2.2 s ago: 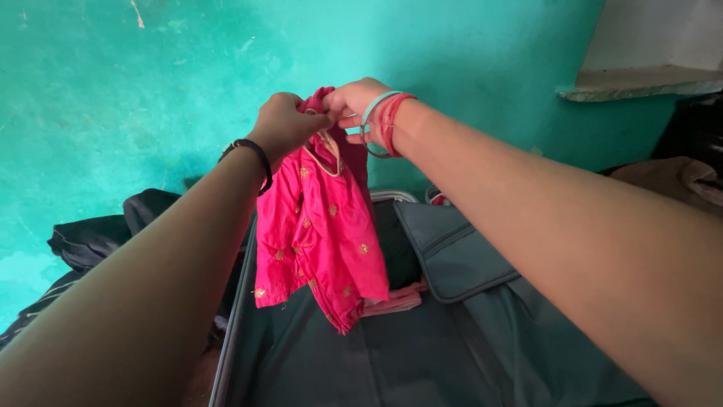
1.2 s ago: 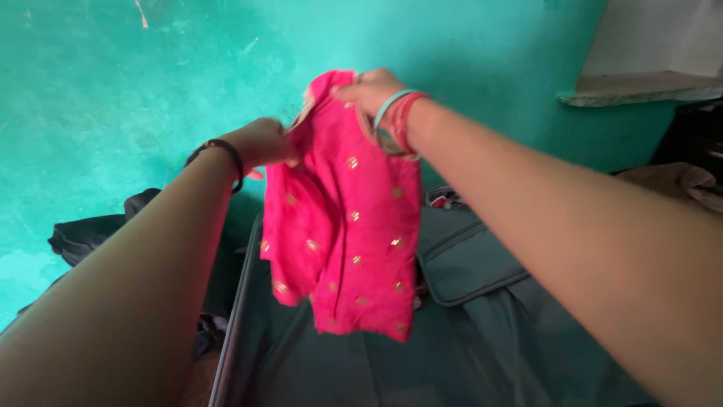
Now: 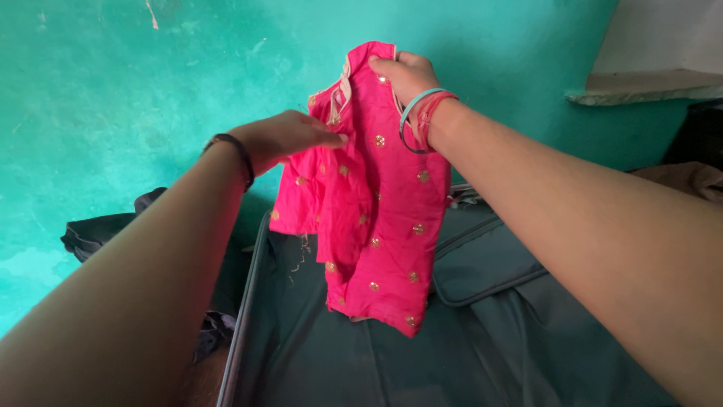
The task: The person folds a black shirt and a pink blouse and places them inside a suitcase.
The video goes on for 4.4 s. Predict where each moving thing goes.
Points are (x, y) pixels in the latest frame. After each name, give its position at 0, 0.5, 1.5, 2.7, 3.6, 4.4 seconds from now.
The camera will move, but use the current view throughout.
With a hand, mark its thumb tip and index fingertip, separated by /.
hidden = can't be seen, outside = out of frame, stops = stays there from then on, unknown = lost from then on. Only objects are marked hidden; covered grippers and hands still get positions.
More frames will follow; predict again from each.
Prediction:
left hand: (342, 141)/(333, 144) (321, 164)/(320, 160) (319, 185)/(308, 164) (271, 227)/(265, 209) (202, 91)/(220, 105) (180, 104)/(191, 109)
right hand: (372, 56)/(368, 59) (370, 79)/(379, 81) (407, 80)/(403, 79) (439, 77)/(434, 76) (433, 86)/(433, 86) (410, 72)/(392, 75)

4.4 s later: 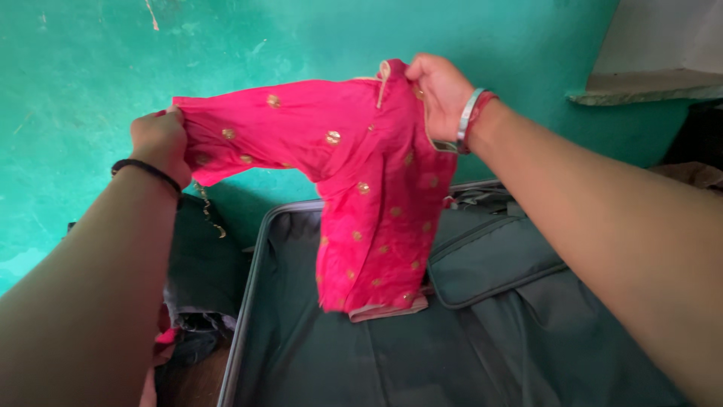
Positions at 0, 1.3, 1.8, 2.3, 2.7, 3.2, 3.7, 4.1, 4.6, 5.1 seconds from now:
pink blouse with gold motifs: (361, 179) (368, 207) (312, 225) (345, 239) (347, 235) (368, 229) (338, 236) (361, 214) (363, 199) (322, 203)
left hand: (176, 106)/(187, 111) (336, 117)/(350, 119) (336, 152)/(329, 141) (341, 153)/(324, 156) (328, 175)/(328, 143) (269, 174)/(269, 159) (314, 114)/(338, 130) (326, 150)/(342, 151) (332, 183)/(351, 152) (308, 109)/(322, 112)
right hand: (405, 72)/(387, 75) (369, 55)/(354, 61) (341, 152)/(338, 116) (360, 164)/(358, 145) (343, 164)/(370, 162) (327, 155)/(365, 155) (317, 101)/(320, 120) (346, 70)/(352, 91) (356, 36)/(358, 64) (411, 52)/(405, 80)

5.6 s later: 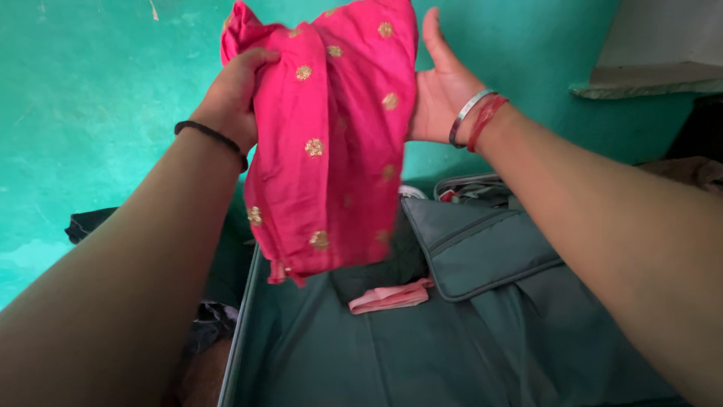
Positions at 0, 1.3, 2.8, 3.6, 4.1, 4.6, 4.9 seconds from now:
pink blouse with gold motifs: (325, 130) (338, 324) (376, 356) (375, 362) stops
left hand: (276, 52)/(296, 50) (297, 251)/(299, 238) (332, 341)/(345, 349) (308, 343)/(310, 365) (345, 371)/(344, 378) (367, 339)/(343, 317) (365, 341)/(333, 328)
right hand: (434, 11)/(352, 62) (358, 226)/(351, 231) (415, 318)/(410, 322) (423, 320)/(432, 322) (430, 321)/(441, 318) (377, 337)/(379, 308) (375, 346)/(386, 316)

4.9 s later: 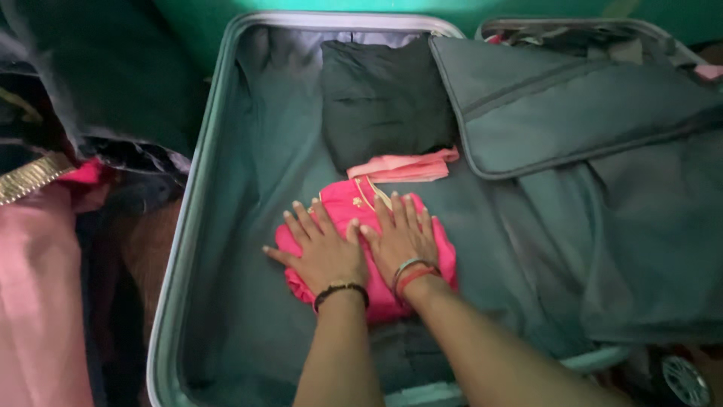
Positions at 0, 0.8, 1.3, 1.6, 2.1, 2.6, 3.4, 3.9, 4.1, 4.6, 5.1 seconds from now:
pink blouse with gold motifs: (365, 249) (371, 261) (354, 264) (331, 240) (340, 240) (325, 234) (338, 194) (360, 96) (379, 71) (387, 102) (373, 94)
left hand: (352, 221)/(312, 202) (322, 233)/(295, 251) (317, 225)/(333, 238) (319, 194)/(311, 172) (332, 160)/(334, 118) (295, 213)/(265, 230) (306, 164)/(330, 159) (322, 75)/(329, 100) (342, 36)/(342, 55) (380, 104)/(335, 80) (350, 103)/(315, 87)
right hand: (363, 229)/(381, 197) (425, 217)/(442, 228) (400, 214)/(386, 211) (402, 247)/(383, 241) (380, 274)/(396, 270) (359, 227)/(379, 189) (395, 170)/(374, 177) (428, 61)/(418, 58) (436, 33)/(427, 41) (424, 91)/(427, 82) (408, 90)/(429, 62)

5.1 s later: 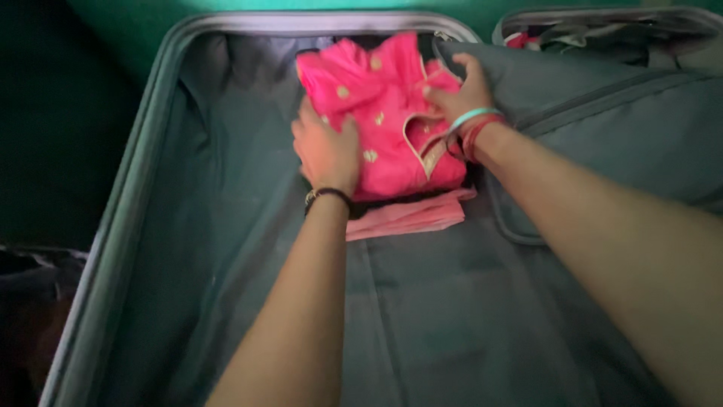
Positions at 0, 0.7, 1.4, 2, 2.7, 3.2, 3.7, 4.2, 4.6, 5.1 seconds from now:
pink blouse with gold motifs: (384, 116) (380, 127) (345, 104) hidden hidden hidden hidden hidden hidden hidden
black shirt: (56, 136) (56, 136) (56, 136) (56, 136) outside outside outside outside (297, 12) (317, 111)
left hand: (350, 119)/(302, 96) (369, 105)/(341, 72) (358, 123)/(320, 89) outside unknown
right hand: (425, 96)/(455, 58) (390, 108)/(407, 75) (372, 112)/(388, 77) outside unknown

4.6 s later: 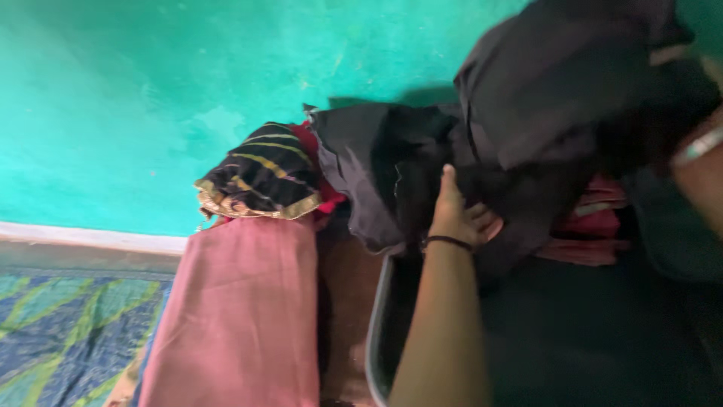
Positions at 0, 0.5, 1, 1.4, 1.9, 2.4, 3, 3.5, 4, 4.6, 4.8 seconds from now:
black shirt: (514, 136) (533, 183) (526, 207) (487, 218) (478, 234) (484, 247) (477, 248) (471, 256) (472, 255) (490, 271) (489, 271)
left hand: (451, 166)/(468, 196) (503, 111)/(533, 121) (580, 100)/(508, 67) (593, 185)/(543, 155) (565, 241)/(534, 221) (536, 302)/(510, 276) (508, 252)/(500, 257) (500, 268)/(495, 268) (502, 264)/(494, 267) (485, 244)/(514, 262) (483, 248)/(521, 274)
right hand: (504, 197)/(484, 178) (614, 55)/(589, 65) (616, 94)/(598, 108) (567, 151)/(551, 161) (517, 221)/(517, 207) (518, 279)/(522, 248) (501, 296)/(512, 272) (488, 306)/(500, 290) (491, 309)/(502, 293) (545, 281)/(535, 285) (554, 282)/(544, 287)

